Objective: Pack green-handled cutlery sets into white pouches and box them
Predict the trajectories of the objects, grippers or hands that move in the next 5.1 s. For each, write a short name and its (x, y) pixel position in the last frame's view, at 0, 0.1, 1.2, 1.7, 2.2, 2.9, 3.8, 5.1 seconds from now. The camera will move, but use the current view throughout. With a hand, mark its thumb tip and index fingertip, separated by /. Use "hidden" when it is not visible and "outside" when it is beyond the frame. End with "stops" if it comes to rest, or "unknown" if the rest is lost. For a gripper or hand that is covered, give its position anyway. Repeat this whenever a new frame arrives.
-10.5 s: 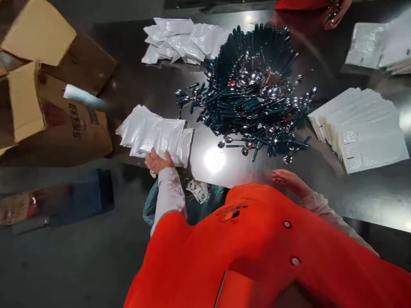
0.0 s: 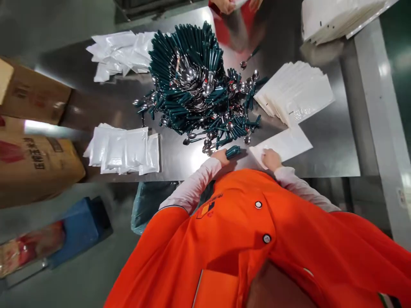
white padded pouch: (283, 146) (273, 146) (262, 141) (249, 152) (230, 168) (223, 165) (221, 159) (189, 153)
bunch of green-handled cutlery: (232, 153) (239, 157) (233, 151) (229, 153) (222, 156) hidden hidden hidden
left hand: (229, 164)/(228, 157) (236, 167)/(234, 159) (232, 157)/(231, 149) (228, 140)/(236, 126) (224, 161)/(226, 150) (215, 146)/(217, 145) (185, 129)/(189, 131) (185, 156)/(183, 151)
right hand: (262, 154)/(263, 156) (253, 157)/(253, 158) (235, 155)/(234, 144) unknown

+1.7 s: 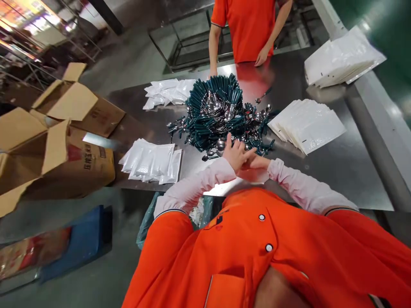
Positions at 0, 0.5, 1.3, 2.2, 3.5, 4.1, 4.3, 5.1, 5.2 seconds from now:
white padded pouch: (263, 168) (245, 181) (239, 176) (237, 172) (207, 167) (177, 161) stops
left hand: (244, 156)/(252, 144) (239, 175)/(241, 165) (232, 160)/(234, 159) (207, 145)/(209, 147) (203, 169)/(201, 165) (177, 184)/(177, 184) (190, 184)/(191, 183) (232, 156)/(236, 155) (228, 145)/(229, 141)

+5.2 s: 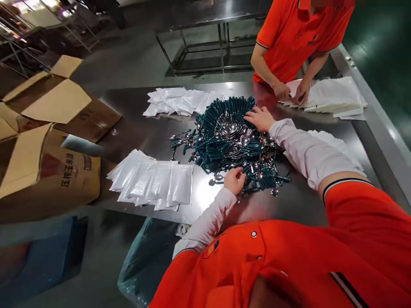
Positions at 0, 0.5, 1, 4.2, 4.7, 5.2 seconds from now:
bunch of green-handled cutlery: hidden hidden hidden (275, 219) (272, 207) (230, 197)
left hand: (245, 173)/(245, 168) (257, 129)/(242, 121) (251, 130)/(249, 124) unknown
right hand: (254, 123)/(244, 121) (258, 133)/(256, 131) (256, 134)/(254, 129) (257, 221)/(270, 204) (262, 207)/(272, 202) (276, 176)/(279, 176)

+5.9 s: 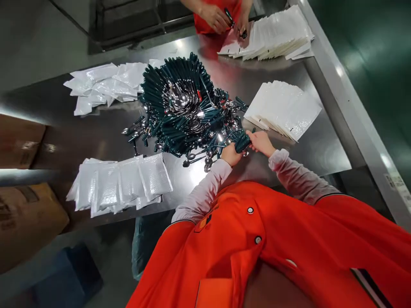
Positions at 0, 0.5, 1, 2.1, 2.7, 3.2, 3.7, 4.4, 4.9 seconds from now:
white padded pouch: (302, 115) (305, 113) hidden (257, 154) (239, 175) (231, 185) (228, 184) (233, 179) (236, 167)
bunch of green-handled cutlery: (240, 142) (230, 158) (237, 168) (233, 165) (230, 169) (226, 174) hidden hidden hidden
left hand: (244, 154)/(239, 146) (233, 165)/(231, 160) (238, 174)/(235, 170) (233, 174)/(231, 166) (225, 159)/(228, 144) (223, 177)/(229, 165) (216, 165)/(214, 171) (229, 160)/(228, 160) unknown
right hand: (244, 131)/(248, 144) (292, 129)/(288, 122) unknown

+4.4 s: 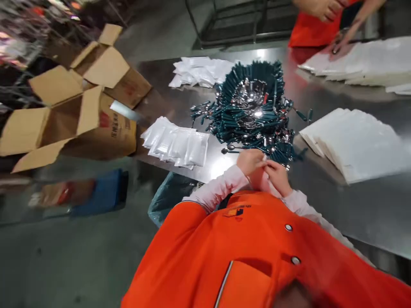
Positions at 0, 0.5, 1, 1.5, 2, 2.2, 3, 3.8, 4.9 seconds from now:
white padded pouch: (263, 181) (270, 173) (275, 180) (274, 178) (264, 171) (214, 152) (194, 145) stops
right hand: (263, 165)/(262, 165) (279, 163)/(282, 166) (284, 169)/(290, 174) (290, 166)/(289, 164) (275, 155)/(272, 157) (270, 155)/(271, 152) (266, 165)/(269, 168) (246, 90)/(245, 93) (240, 101)/(245, 97)

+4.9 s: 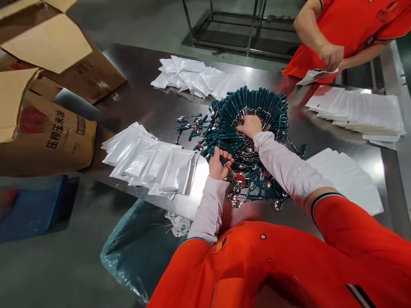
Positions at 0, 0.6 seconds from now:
left hand: (215, 140)/(220, 156) (223, 144)/(218, 160)

